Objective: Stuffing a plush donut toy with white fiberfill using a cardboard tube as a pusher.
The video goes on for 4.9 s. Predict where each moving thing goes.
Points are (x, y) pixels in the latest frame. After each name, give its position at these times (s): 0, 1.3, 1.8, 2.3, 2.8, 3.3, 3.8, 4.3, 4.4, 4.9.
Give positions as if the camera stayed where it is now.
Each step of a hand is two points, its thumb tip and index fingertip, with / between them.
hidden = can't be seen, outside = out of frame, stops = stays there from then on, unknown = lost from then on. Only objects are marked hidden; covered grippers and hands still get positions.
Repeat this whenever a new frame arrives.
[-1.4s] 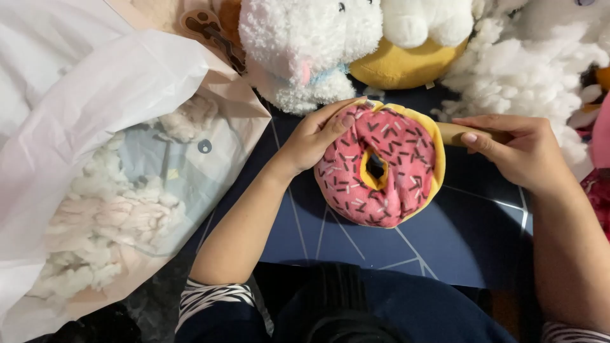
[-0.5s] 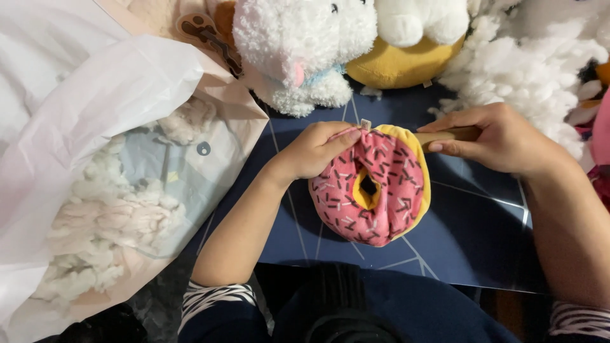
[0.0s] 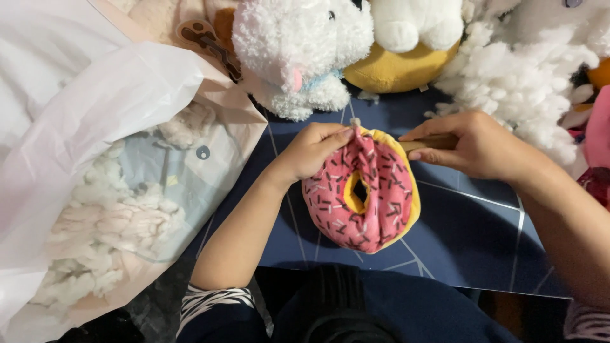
pink and yellow plush donut: (361, 190) (364, 154) (379, 169) (374, 168) (372, 168) (373, 166) (370, 175) (369, 177) (369, 177) (374, 176)
brown cardboard tube: (417, 145) (441, 118) (446, 151) (452, 193) (452, 193) (496, 125) (455, 153) (493, 160) (488, 167) (446, 153)
left hand: (353, 132)/(362, 147) (328, 122)/(321, 111) (345, 137)/(339, 134) (355, 149)/(356, 117) (335, 146)/(335, 128) (334, 146)/(345, 114) (339, 144)/(355, 119) (326, 154)/(336, 132) (328, 151)/(338, 129) (332, 132)/(358, 117)
right hand: (416, 163)/(402, 137) (467, 145)/(477, 123) (427, 156)/(431, 105) (377, 178)/(367, 147) (451, 165)/(439, 150) (535, 147)/(533, 127) (496, 157)/(492, 134) (537, 176)/(537, 152) (527, 188)/(531, 160) (460, 168)/(460, 142)

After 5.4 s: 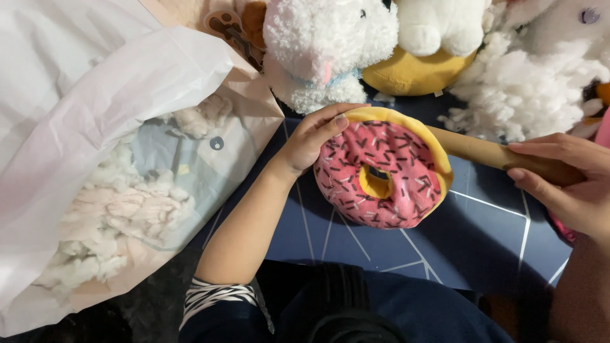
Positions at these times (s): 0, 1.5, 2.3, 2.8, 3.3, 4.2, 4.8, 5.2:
pink and yellow plush donut: (383, 169) (375, 181) (374, 189) (382, 190) (378, 187) (373, 187) (381, 188) (388, 193)
brown cardboard tube: (488, 153) (450, 156) (452, 154) (443, 155) (473, 153) (427, 164) (452, 162) (447, 158)
left hand: (347, 120)/(365, 108) (360, 135)/(364, 134) (368, 143)/(357, 143) (376, 144)/(370, 144) (365, 138)/(362, 136) (370, 131)/(365, 138) (367, 154)/(366, 136) (379, 158)/(374, 153)
right hand: (510, 171)/(513, 143) (485, 165)/(477, 145) (481, 162)/(469, 141) (439, 171)/(423, 150) (498, 162)/(492, 141) (430, 174)/(420, 155) (469, 170)/(460, 149) (443, 170)/(433, 151)

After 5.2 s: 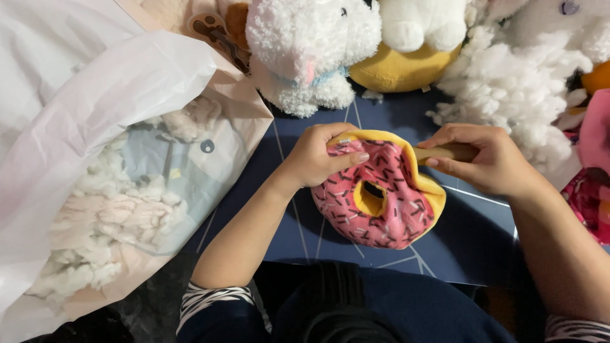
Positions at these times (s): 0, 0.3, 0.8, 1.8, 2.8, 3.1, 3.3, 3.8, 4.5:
pink and yellow plush donut: (377, 190) (374, 191) (373, 182) (377, 193) (365, 184) (374, 170) (374, 156) (370, 132) (378, 137)
brown cardboard tube: (434, 153) (441, 149) (440, 152) (438, 149) (440, 153) (455, 144) (501, 127) (456, 152) hidden
left hand: (368, 155)/(363, 151) (358, 156)/(359, 147) (353, 150)/(356, 137) (354, 136)/(361, 153) (342, 118)/(343, 102) (352, 138)/(349, 126) (340, 132)/(332, 124) (326, 118)/(327, 101) (335, 116)/(335, 115)
right hand: (432, 165)/(422, 147) (448, 161)/(437, 139) (453, 163)/(452, 145) (445, 160)/(439, 140) (429, 161)/(424, 143) (450, 155)/(452, 133) (535, 136)/(542, 118) (461, 169)/(473, 154) (410, 114)/(417, 122)

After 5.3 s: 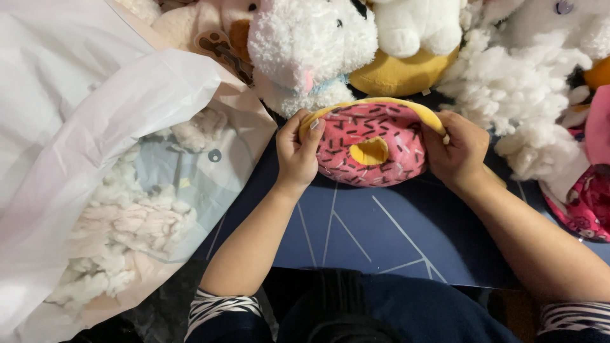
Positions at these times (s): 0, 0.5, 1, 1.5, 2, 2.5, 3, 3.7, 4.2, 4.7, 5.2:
pink and yellow plush donut: (372, 142) (375, 141) (384, 161) (384, 169) (380, 169) (380, 168) (380, 167) (381, 181) (373, 182) (375, 196) (365, 201)
brown cardboard tube: hidden hidden hidden (447, 148) (486, 168) (479, 160) (481, 163) (452, 162) (429, 157) (434, 161) (412, 154)
left hand: (320, 120)/(317, 138) (401, 204)/(390, 177) (354, 146)/(337, 106) (349, 149)/(351, 119) (353, 139)/(355, 114) (354, 142)/(353, 118) (355, 143)/(354, 117) (356, 149)/(365, 128) (350, 139)/(351, 141) (354, 142)/(372, 150) (389, 136)/(400, 149)
right hand: (425, 118)/(426, 125) (453, 118)/(416, 112) (434, 111)/(434, 98) (466, 184)/(468, 150) (518, 196)/(506, 164) (510, 172)/(485, 168) (511, 170)/(492, 161) (470, 182)/(463, 148) (438, 172)/(427, 146) (444, 175)/(437, 147) (405, 174)/(388, 153)

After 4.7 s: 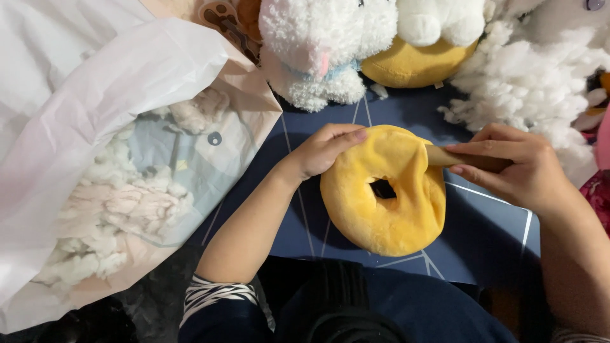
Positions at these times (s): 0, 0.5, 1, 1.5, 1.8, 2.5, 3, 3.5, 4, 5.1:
pink and yellow plush donut: (383, 190) (371, 194) (381, 177) (377, 173) (377, 188) (371, 184) (368, 178) (375, 183) (373, 180) (378, 188)
brown cardboard tube: (446, 157) (425, 148) (448, 153) (451, 160) (439, 169) (465, 181) (442, 175) (442, 171) (422, 169) (425, 164)
left hand: (365, 132)/(382, 142) (402, 129)/(411, 142) (366, 149)/(350, 140) (360, 146)/(355, 125) (371, 157)/(367, 138) (358, 156)/(359, 132) (355, 153)/(351, 128) (360, 159)/(363, 135) (351, 143)/(358, 127) (350, 135)/(370, 143)
right hand: (456, 172)/(451, 143) (415, 169)/(400, 146) (449, 162)/(447, 139) (471, 176)/(462, 147) (438, 182)/(428, 156) (490, 193)/(484, 168) (459, 190)/(455, 164) (453, 185)/(451, 162) (421, 182)/(415, 158) (437, 182)/(427, 155)

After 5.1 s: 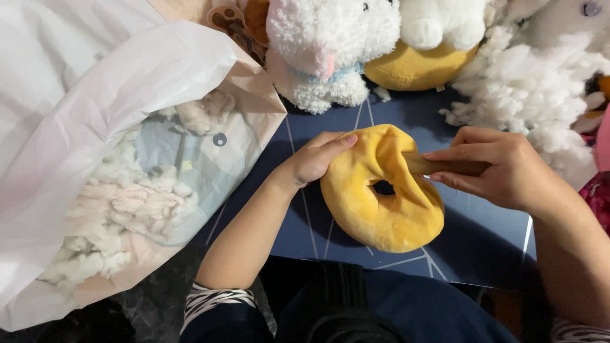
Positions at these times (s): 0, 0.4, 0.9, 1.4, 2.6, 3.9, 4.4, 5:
pink and yellow plush donut: (382, 188) (365, 193) (370, 191) (375, 206) (390, 160) (384, 193) (377, 172) (378, 174)
brown cardboard tube: (429, 164) (433, 163) (428, 173) (437, 178) (461, 138) (434, 155) (450, 150) (448, 147)
left hand: (356, 135)/(375, 143) (349, 133)/(367, 140) (348, 131)/(368, 138) (383, 137)/(390, 154) (367, 139)/(366, 113) (398, 138)/(373, 157) (358, 119)/(365, 118) (356, 117)/(370, 117)
right hand: (441, 181)/(431, 155) (444, 180)/(432, 151) (439, 184)/(428, 161) (450, 196)/(430, 172) (481, 154)/(470, 126) (418, 175)/(410, 159) (457, 164)/(461, 144) (454, 162)/(450, 135)

